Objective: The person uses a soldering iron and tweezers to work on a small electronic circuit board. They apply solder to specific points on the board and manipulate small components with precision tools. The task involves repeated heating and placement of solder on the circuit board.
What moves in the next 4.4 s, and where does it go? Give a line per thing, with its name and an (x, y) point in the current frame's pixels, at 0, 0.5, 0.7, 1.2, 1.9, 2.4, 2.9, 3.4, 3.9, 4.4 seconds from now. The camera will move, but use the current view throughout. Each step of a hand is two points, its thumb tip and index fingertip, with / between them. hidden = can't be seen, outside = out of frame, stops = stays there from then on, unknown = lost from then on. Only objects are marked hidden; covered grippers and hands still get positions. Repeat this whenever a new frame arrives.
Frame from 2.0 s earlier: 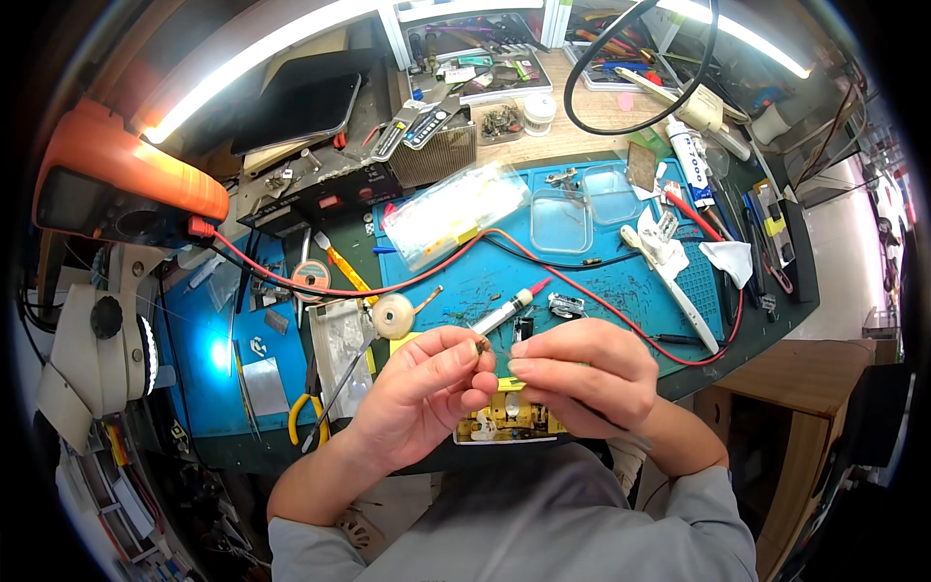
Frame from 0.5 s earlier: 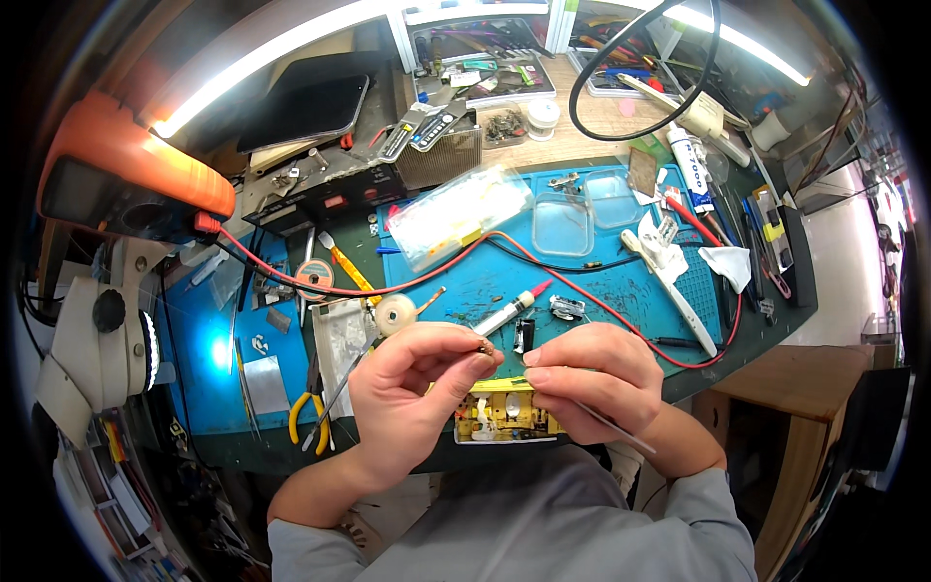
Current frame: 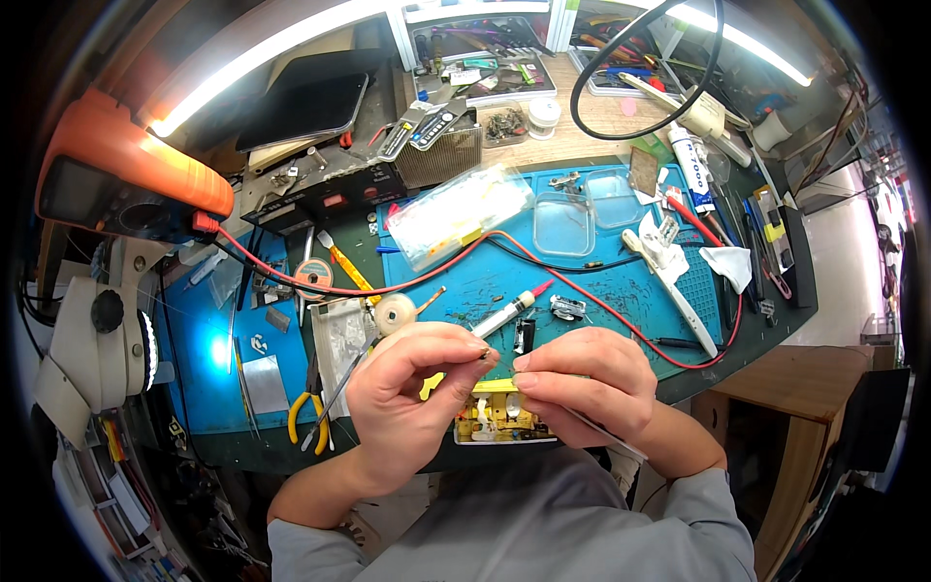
small electronic component: (487, 354) (483, 353) (481, 350) (510, 330) (494, 331) (495, 337) (482, 329) (495, 342) stops
metal tweezers: (579, 416) (578, 416) (611, 377) (647, 324) stops
left hand: (482, 369)/(478, 351) (479, 361)/(472, 349) (475, 361)/(473, 347) (492, 337)/(497, 323) (479, 335)/(487, 321) (480, 341)/(485, 324) (478, 337)/(480, 322) (483, 350)/(487, 337) stops
right hand: (525, 393)/(523, 379) (528, 387)/(526, 371) (577, 340)/(578, 320) (724, 200)/(720, 129) unknown

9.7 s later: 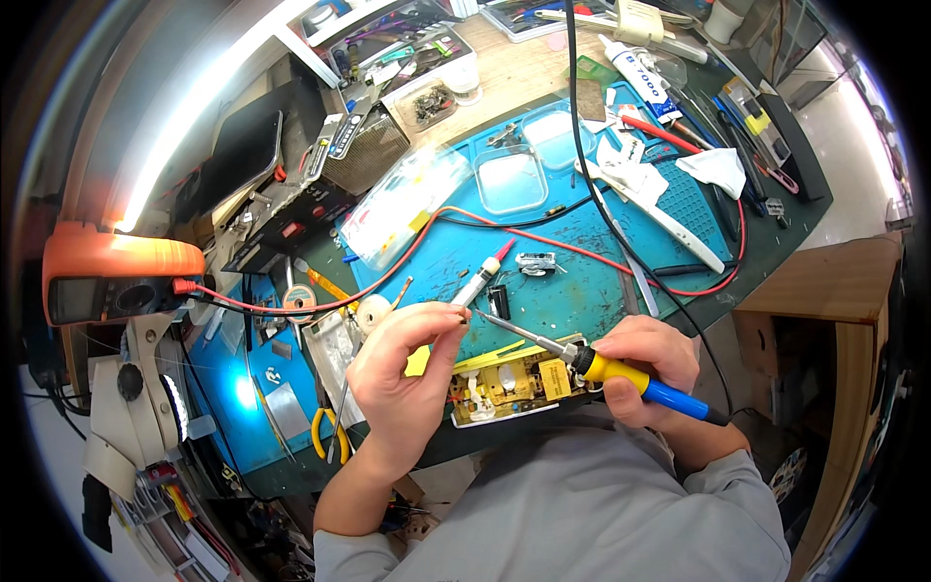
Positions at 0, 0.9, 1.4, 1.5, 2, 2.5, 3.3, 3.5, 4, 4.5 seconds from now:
small electronic component: (464, 320) (467, 322) (455, 322) (447, 322) (436, 306) (442, 301) (455, 308) (452, 310) (462, 317) (463, 317)
soldering iron with yellow and blue handle: (605, 368) (601, 374) (612, 358) (617, 359) (782, 64) hidden (624, 365) (615, 378) (606, 371) (603, 373)
left hand: (463, 330)/(455, 321) (462, 330)/(455, 319) (448, 330)/(448, 318) (441, 331)/(444, 317) (431, 313)/(436, 303) (435, 310)/(443, 298) (438, 316)/(448, 301) (437, 321)/(446, 305) (456, 329)/(450, 313) (456, 331)/(451, 314)
right hand: (598, 384)/(601, 348) (592, 389)/(594, 354) (599, 373)/(606, 334) (603, 376)/(612, 335) (745, 92)/(751, 22) unknown

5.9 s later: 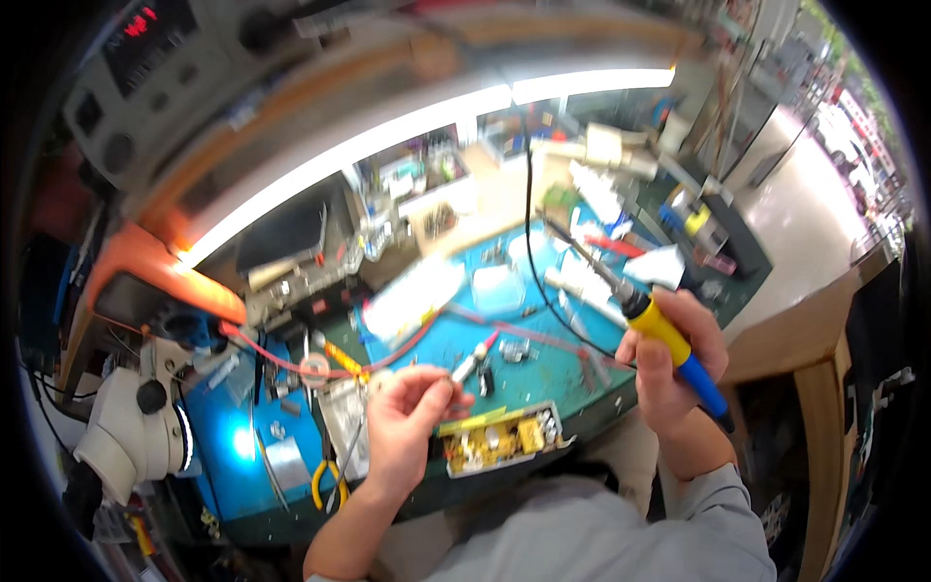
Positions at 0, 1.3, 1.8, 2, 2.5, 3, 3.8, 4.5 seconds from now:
small electronic component: (449, 380) (455, 379) (463, 392) (464, 392) (466, 393) (468, 394) (467, 394) (436, 379)
soldering iron with yellow and blue handle: (656, 326) (581, 411) (575, 420) (575, 419) (575, 418) (577, 417) (581, 413) (588, 412)
left hand: (444, 386)/(446, 376) (446, 386)/(448, 372) (456, 401)/(440, 374) (457, 402)/(441, 376) unknown
right hand: (634, 350)/(648, 294) (570, 428)/(574, 385) (582, 425)/(564, 402) (583, 425)/(564, 402) (582, 424)/(564, 401) (586, 422)/(565, 400) (593, 418)/(569, 397) (605, 420)/(581, 393)

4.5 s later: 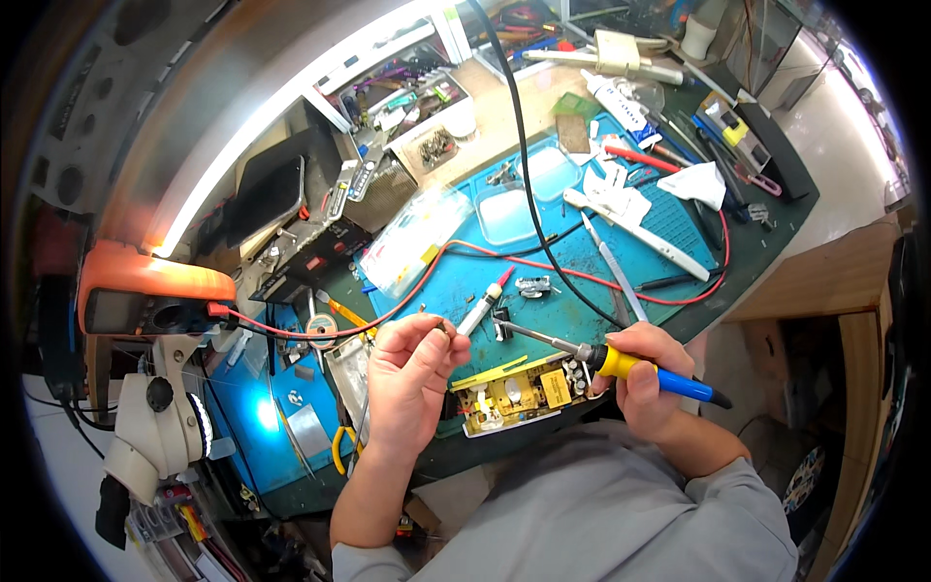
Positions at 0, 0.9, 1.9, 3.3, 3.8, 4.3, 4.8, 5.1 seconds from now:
metal tweezers: (615, 269) (615, 269) (615, 269) (525, 359) (528, 366) (539, 362) stops

